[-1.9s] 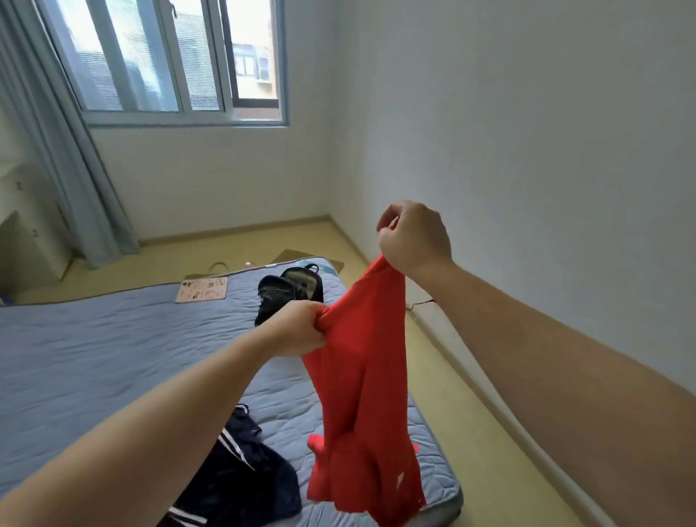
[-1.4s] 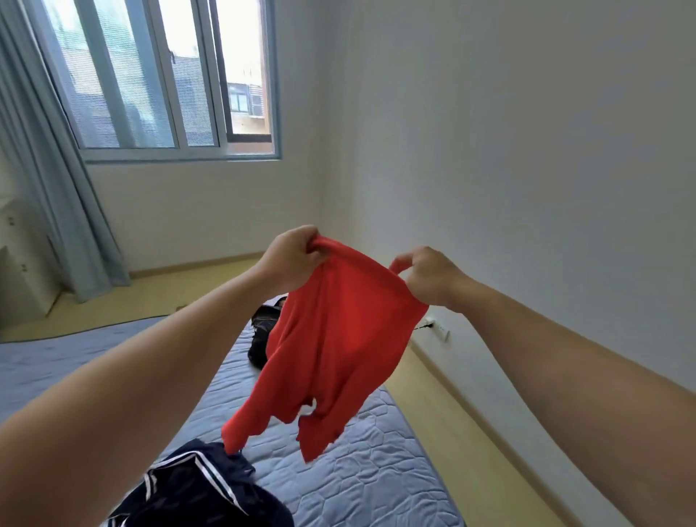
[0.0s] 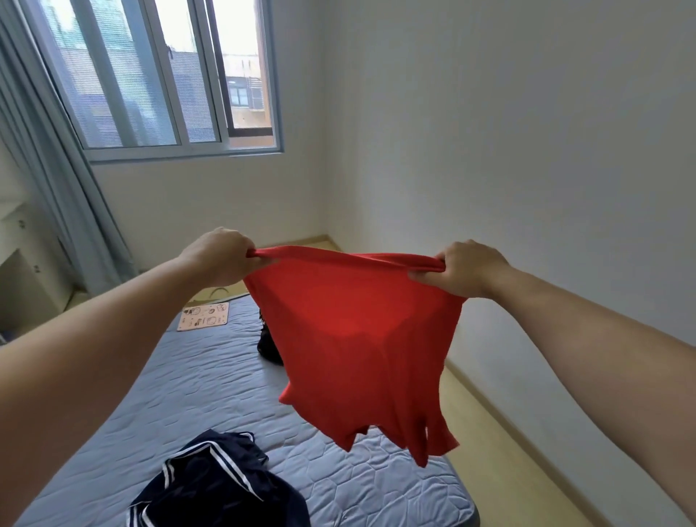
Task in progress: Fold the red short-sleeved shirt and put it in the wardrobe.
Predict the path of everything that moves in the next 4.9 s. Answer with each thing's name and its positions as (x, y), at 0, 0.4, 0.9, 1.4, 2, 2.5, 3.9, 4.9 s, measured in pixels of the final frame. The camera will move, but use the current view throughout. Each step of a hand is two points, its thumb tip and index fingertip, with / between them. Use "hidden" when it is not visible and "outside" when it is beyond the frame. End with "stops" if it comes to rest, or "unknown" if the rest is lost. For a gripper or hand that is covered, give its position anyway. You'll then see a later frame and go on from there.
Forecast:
red short-sleeved polo shirt: (359, 342) (345, 350) (348, 389) (347, 382) (349, 373) (338, 360) (381, 392) (360, 376)
left hand: (275, 258)/(239, 270) (277, 269)/(276, 250) (294, 328)/(271, 319) (248, 357)/(244, 345) (271, 304)/(256, 305) (214, 281)/(224, 286) (240, 303)/(267, 313) (236, 339)/(255, 336)
right hand: (409, 272)/(437, 284) (434, 305)/(464, 306) (441, 302)/(474, 300) (435, 301)/(454, 303) (462, 291)/(459, 299) (430, 265)/(442, 285) (500, 311)/(483, 303) (433, 302)/(429, 304)

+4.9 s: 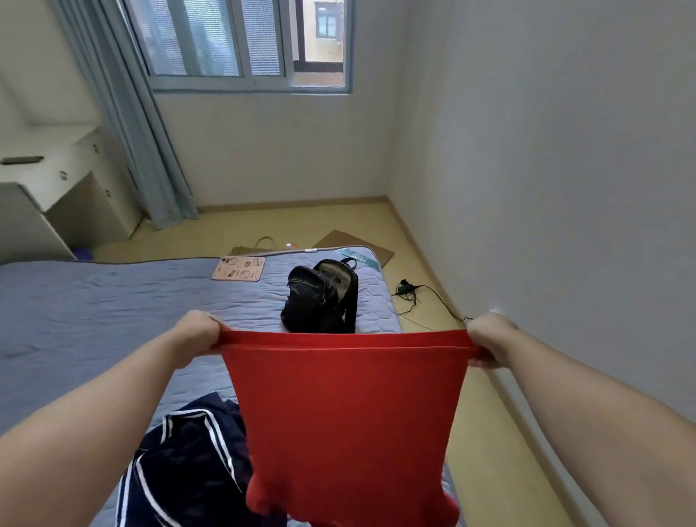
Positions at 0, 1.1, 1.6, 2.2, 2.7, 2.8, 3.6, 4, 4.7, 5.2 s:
red short-sleeved polo shirt: (348, 435) (339, 395) (344, 431) (351, 468) (353, 475) (352, 476) (354, 476) (354, 478) (352, 467) (346, 455)
left hand: (209, 342)/(232, 342) (267, 462)/(273, 455) outside outside outside outside outside outside outside (379, 425)/(376, 421)
right hand: (481, 349)/(474, 352) (422, 422)/(415, 418) (425, 506)/(426, 508) outside outside outside outside outside (429, 514)/(428, 510) (392, 386)/(404, 383)

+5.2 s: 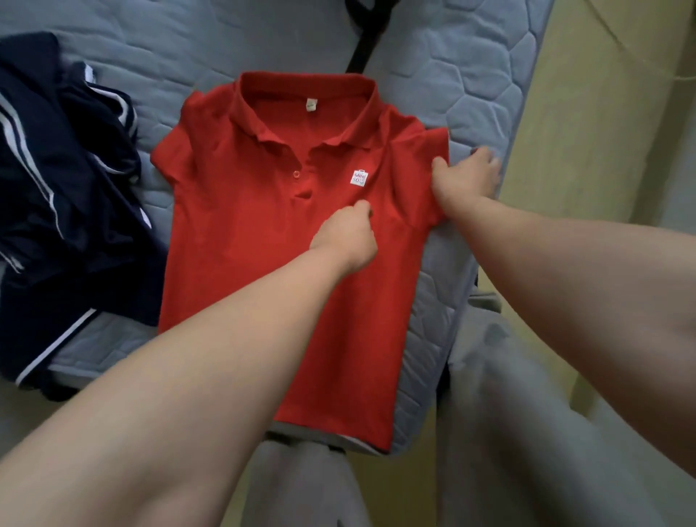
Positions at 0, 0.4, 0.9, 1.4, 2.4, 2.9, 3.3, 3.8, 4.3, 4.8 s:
red short-sleeved polo shirt: (294, 244) (311, 231) (311, 233) (336, 264) (323, 242) (320, 236) (302, 239) (282, 246) (284, 258) (300, 262)
left hand: (364, 230)/(365, 215) (410, 177)/(409, 128) (427, 181)/(412, 129) (444, 152)/(450, 147) (412, 229)/(428, 157) (421, 240)/(426, 142) (409, 215)/(399, 179) (374, 223)/(366, 218) (337, 220)/(328, 231) (163, 147)/(155, 175)
right hand: (437, 156)/(470, 157) (471, 137)/(462, 154) (481, 177)/(469, 199) (475, 201)/(470, 217) (462, 165)/(467, 177) (464, 219)/(492, 194) (452, 211)/(469, 159) (401, 219)/(396, 202) (379, 214)/(379, 204) (191, 127)/(205, 103)

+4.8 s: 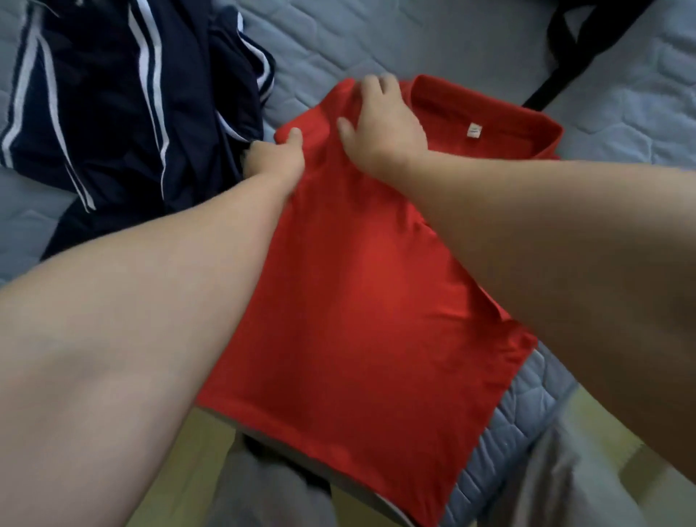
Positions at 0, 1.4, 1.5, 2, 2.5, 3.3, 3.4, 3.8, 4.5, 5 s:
red short-sleeved polo shirt: (375, 288) (383, 301) (385, 297) (385, 295) (382, 293) (387, 287) (388, 287) (387, 288) (389, 280) (393, 278)
left hand: (290, 128)/(263, 153) (310, 234)/(313, 221) (311, 236)/(311, 226) (307, 200)/(287, 191) (287, 212)/(297, 186) (298, 204)/(292, 182) (295, 210)/(291, 187) (302, 206)/(292, 186) (354, 111)/(350, 103) (357, 101)/(351, 91)
right hand: (340, 119)/(359, 96) (344, 174)/(355, 184) (358, 183)/(369, 195) (343, 131)/(362, 159) (401, 163)/(398, 155) (388, 80)/(372, 91) (378, 91)/(366, 102) (353, 133)/(360, 154) (562, 188)/(579, 174) (572, 188)/(584, 188)

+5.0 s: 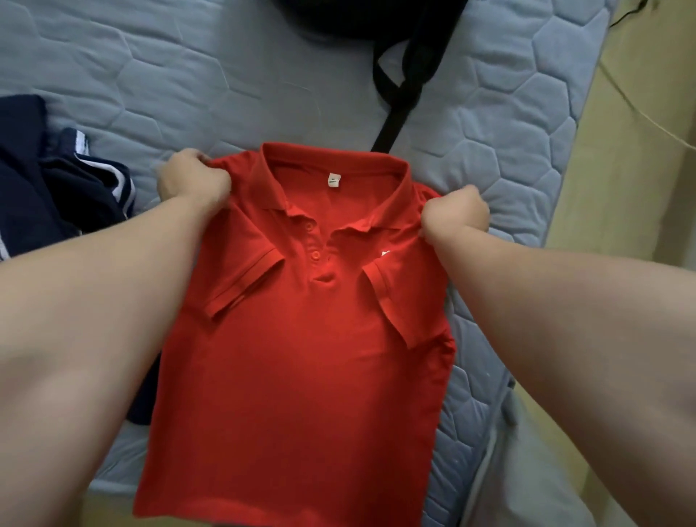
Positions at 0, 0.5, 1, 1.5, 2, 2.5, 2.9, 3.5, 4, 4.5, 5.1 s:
red short-sleeved polo shirt: (307, 337) (302, 340) (299, 347) (309, 316) (295, 367) (305, 352) (303, 355) (306, 369) (309, 345) (310, 327) (313, 354)
left hand: (221, 180)/(217, 169) (192, 171)/(210, 162) (223, 221)/(223, 187) (165, 153)/(158, 138) (157, 332)/(152, 324) (198, 423)/(196, 385) (209, 436)/(227, 422) (213, 285)/(210, 260) (191, 259)/(203, 253) (157, 257)/(163, 246) (190, 395)/(203, 382)
right hand: (445, 207)/(459, 200) (435, 180)/(436, 179) (425, 237)/(425, 221) (454, 164)/(445, 159) (410, 347)/(407, 342) (370, 445)/(380, 410) (379, 471)/(351, 442) (417, 304)/(416, 281) (431, 278)/(430, 275) (451, 276)/(443, 253) (438, 402)/(426, 383)

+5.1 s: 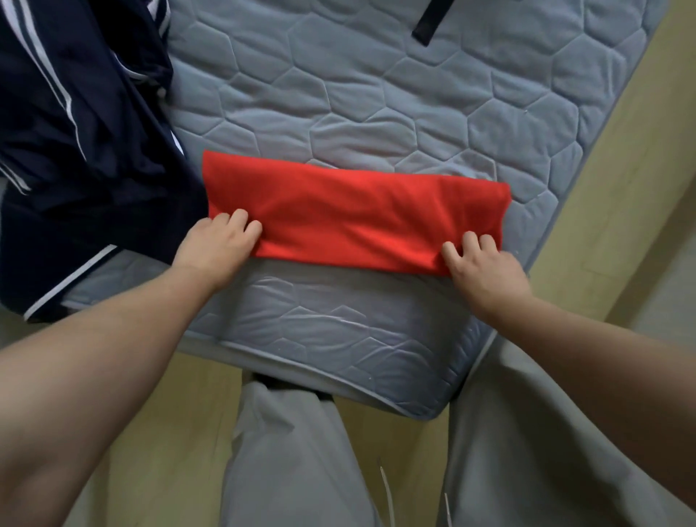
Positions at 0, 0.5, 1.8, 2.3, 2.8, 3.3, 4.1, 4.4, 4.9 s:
red short-sleeved polo shirt: (353, 215) (353, 214) (354, 221) (377, 72) (386, 158) (390, 154) (339, 163) (317, 174) (305, 173)
left hand: (232, 242)/(242, 234) (357, 197)/(349, 153) (233, 191)/(251, 186) (212, 143)/(219, 130) (341, 187)/(334, 143) (397, 147)/(381, 95) (314, 145)/(315, 140) (209, 143)/(249, 160) (263, 163)/(251, 164)
right hand: (471, 266)/(459, 254) (368, 202)/(377, 166) (477, 220)/(476, 190) (598, 64)/(595, 42) (522, 107)/(543, 103) (525, 81)/(528, 109) (357, 101)/(381, 108) (247, 159)/(272, 153) (325, 116)/(326, 96)

